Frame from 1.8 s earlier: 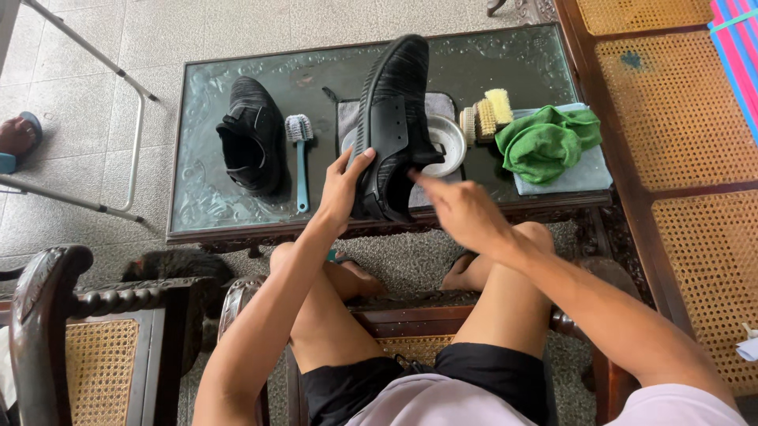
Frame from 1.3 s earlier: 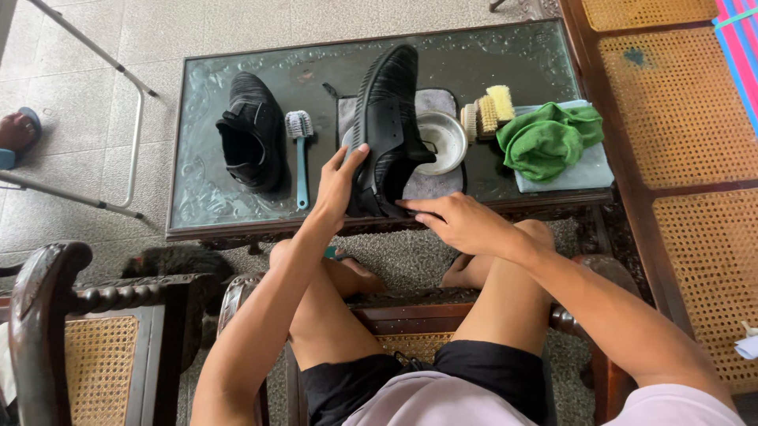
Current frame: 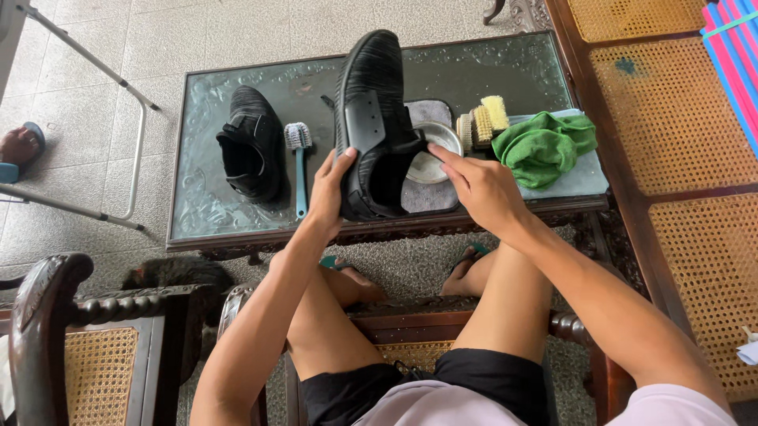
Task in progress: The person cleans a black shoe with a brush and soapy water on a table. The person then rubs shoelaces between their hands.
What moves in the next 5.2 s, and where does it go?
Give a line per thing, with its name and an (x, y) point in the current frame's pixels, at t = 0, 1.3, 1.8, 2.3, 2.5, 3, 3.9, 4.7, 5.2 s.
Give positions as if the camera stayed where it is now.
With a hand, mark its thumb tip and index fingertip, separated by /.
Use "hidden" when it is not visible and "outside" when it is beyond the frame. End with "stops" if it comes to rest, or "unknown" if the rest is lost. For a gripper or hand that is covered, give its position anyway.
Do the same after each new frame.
black sneaker: (374, 125) (373, 122) (369, 113) (356, 105) (294, 93) (317, 104) (306, 108) (315, 108) (314, 110)
thin black brush: (436, 154) hidden hidden (425, 194) (461, 160) (443, 156) hidden (415, 157) (401, 195)
left hand: (352, 151)/(354, 147) (350, 155)/(348, 140) (337, 150)/(341, 135) (323, 143)/(324, 129) (310, 145)/(311, 127) (352, 181)/(333, 140) (338, 157)/(318, 131) (336, 160)/(323, 135) (334, 156)/(325, 136)
right hand: (446, 170)/(429, 149) (423, 210)/(406, 203) (418, 211)/(395, 195) (444, 198)/(422, 185) (469, 171)/(462, 159) (448, 165)/(444, 155) (412, 189)/(390, 173) (430, 173)/(414, 152) (408, 206)/(386, 185)

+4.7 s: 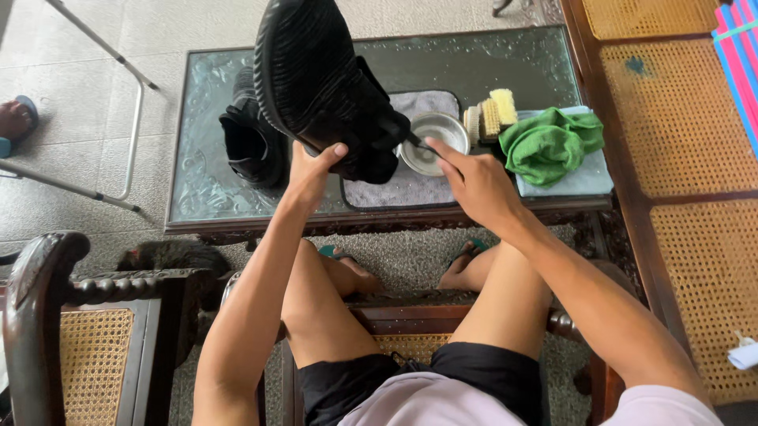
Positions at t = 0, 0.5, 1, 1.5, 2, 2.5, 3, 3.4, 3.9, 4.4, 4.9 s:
black sneaker: (328, 92) (327, 94) (345, 96) (358, 110) (347, 103) (341, 103) (349, 100) (341, 97) (371, 102) (376, 101) (395, 112)
thin black brush: (429, 148) (412, 186) (422, 168) (434, 168) (436, 157) (418, 179) (423, 167) (418, 179) (417, 182) (430, 179) (431, 180)
left hand: (346, 147)/(334, 121) (345, 142)/(336, 121) (364, 156)/(342, 124) (373, 166)/(360, 140) (367, 165)/(355, 140) (362, 159)/(348, 134) (369, 159)/(354, 129) (362, 154)/(343, 124) (377, 164)/(363, 131) (381, 163)/(373, 136) (393, 168)/(382, 133)
right hand: (442, 165)/(427, 142) (419, 197)/(398, 175) (430, 178)/(413, 161) (428, 168)/(407, 149) (433, 163)/(419, 148) (433, 166)/(415, 147) (422, 176)/(403, 158) (416, 186)/(398, 169) (419, 189)/(405, 176) (419, 186)/(405, 175) (425, 184)/(422, 184)

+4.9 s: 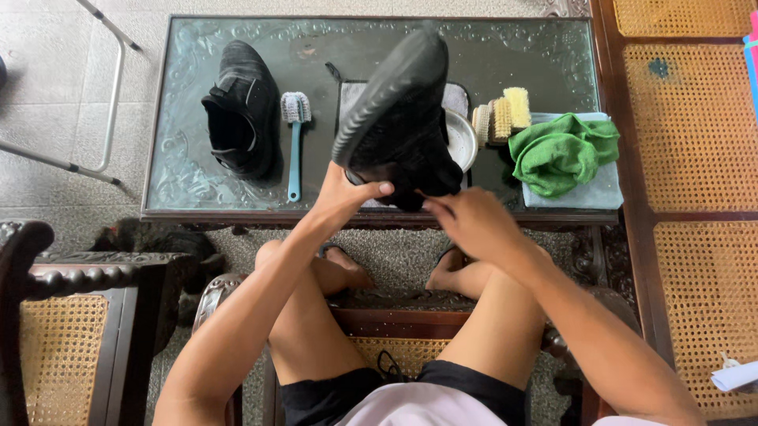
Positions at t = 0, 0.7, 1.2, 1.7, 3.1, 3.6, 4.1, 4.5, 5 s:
black sneaker: (399, 121) (393, 117) (382, 113) (361, 98) (352, 93) (352, 95) (328, 89) (328, 90) (376, 109)
thin black brush: (434, 203) (436, 203) (431, 201) (426, 198) (424, 202) (433, 183) (440, 155) (427, 173) (434, 192)
left hand: (392, 186)/(382, 142) (394, 188)/(378, 138) (388, 180)/(367, 129) (369, 163)/(361, 138) (363, 157)/(352, 128) (361, 161)/(341, 120) (352, 157)/(334, 122) (353, 157)/(329, 119) (379, 178)/(373, 147)
right hand: (427, 205)/(423, 202) (431, 198)/(413, 190) (425, 200)/(423, 200) (427, 207)/(410, 191) (422, 207)/(403, 187) (434, 195)/(416, 183) (457, 169)/(440, 148) (440, 190)/(411, 172) (434, 197)/(407, 183)

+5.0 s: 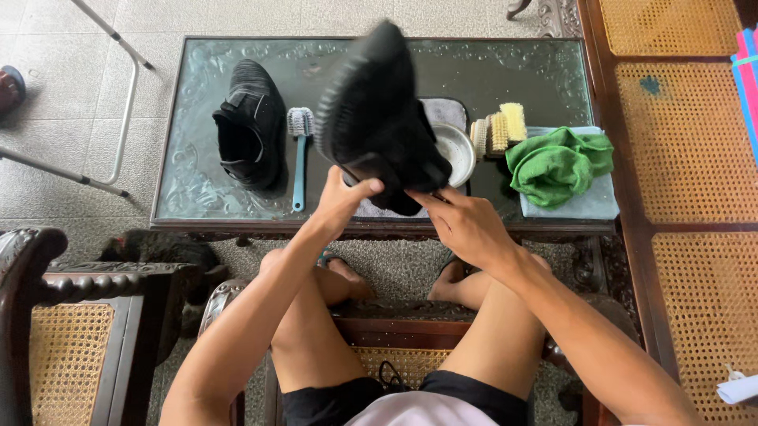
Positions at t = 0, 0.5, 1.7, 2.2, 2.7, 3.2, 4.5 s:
black sneaker: (379, 121) (395, 125) (373, 105) (367, 100) (357, 95) (330, 88) (306, 80)
thin black brush: (434, 198) (422, 200) (422, 197) (419, 196) (421, 190) (416, 186) (440, 177)
left hand: (382, 186)/(375, 156) (388, 185)/(380, 153) (370, 172)/(354, 139) (363, 167)/(343, 131) (361, 159)/(343, 133) (343, 148)/(329, 129) (323, 134)/(303, 116)
right hand: (434, 203)/(408, 189) (433, 209)/(425, 211) (444, 207)/(423, 197) (441, 209)/(418, 195) (439, 205)/(417, 190) (438, 207)/(415, 186) (454, 190)/(432, 171)

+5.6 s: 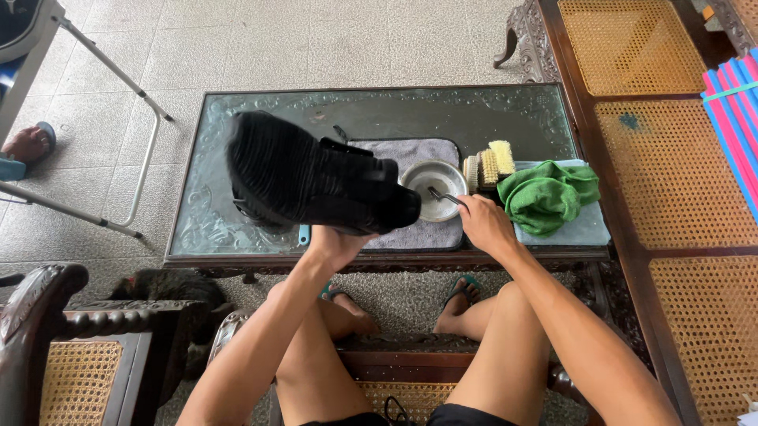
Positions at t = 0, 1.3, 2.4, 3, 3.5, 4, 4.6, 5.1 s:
black sneaker: (317, 178) (356, 236) (363, 239) (355, 237) (355, 236) (362, 240) (357, 239) (363, 239)
thin black brush: (448, 198) (428, 209) (431, 202) (419, 246) (432, 230) (428, 209) (411, 254) (421, 217)
left hand: (342, 192)/(380, 183) (353, 173)/(350, 162) (380, 185)/(376, 166) (357, 184)/(362, 165) (355, 183)/(358, 163) (363, 183)/(365, 166) (360, 192)/(361, 168) (365, 188)/(369, 170)
right hand: (461, 206)/(457, 199) (440, 218)/(426, 207) (443, 217)/(423, 201) (414, 247)/(396, 236) (427, 236)/(413, 225) (438, 222)/(423, 201) (403, 259)/(385, 243) (431, 225)/(418, 212)

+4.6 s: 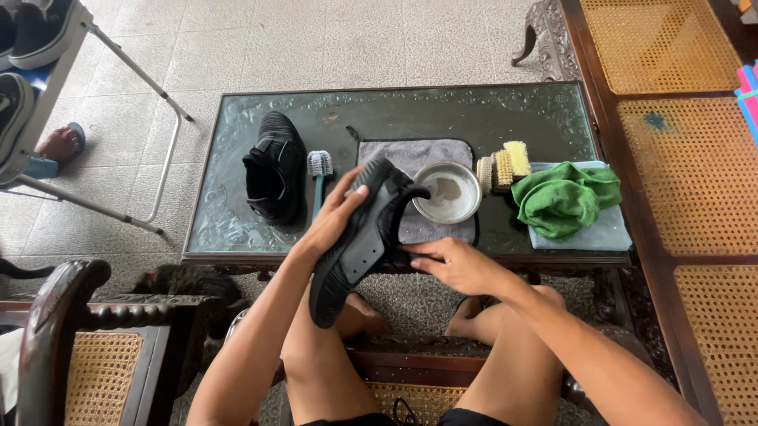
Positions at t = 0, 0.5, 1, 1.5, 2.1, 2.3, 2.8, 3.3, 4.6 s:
thin black brush: (418, 254) (429, 216) (434, 202) (434, 225) (441, 218) (434, 228) (426, 235) (441, 211) (436, 220)
left hand: (366, 191)/(369, 167) (372, 187)/(376, 168) (368, 183)/(371, 163) (375, 187)/(375, 170) (380, 173)/(372, 167) (375, 177)/(374, 165) (362, 177)/(360, 159) (379, 189)/(377, 172) (359, 180)/(360, 169)
right hand: (410, 259)/(392, 242) (439, 225)/(425, 211) (448, 216)/(433, 200) (437, 230)/(418, 220) (442, 225)/(428, 213) (432, 229)/(416, 216) (423, 241)/(411, 226) (447, 222)/(434, 205) (439, 224)/(422, 214)

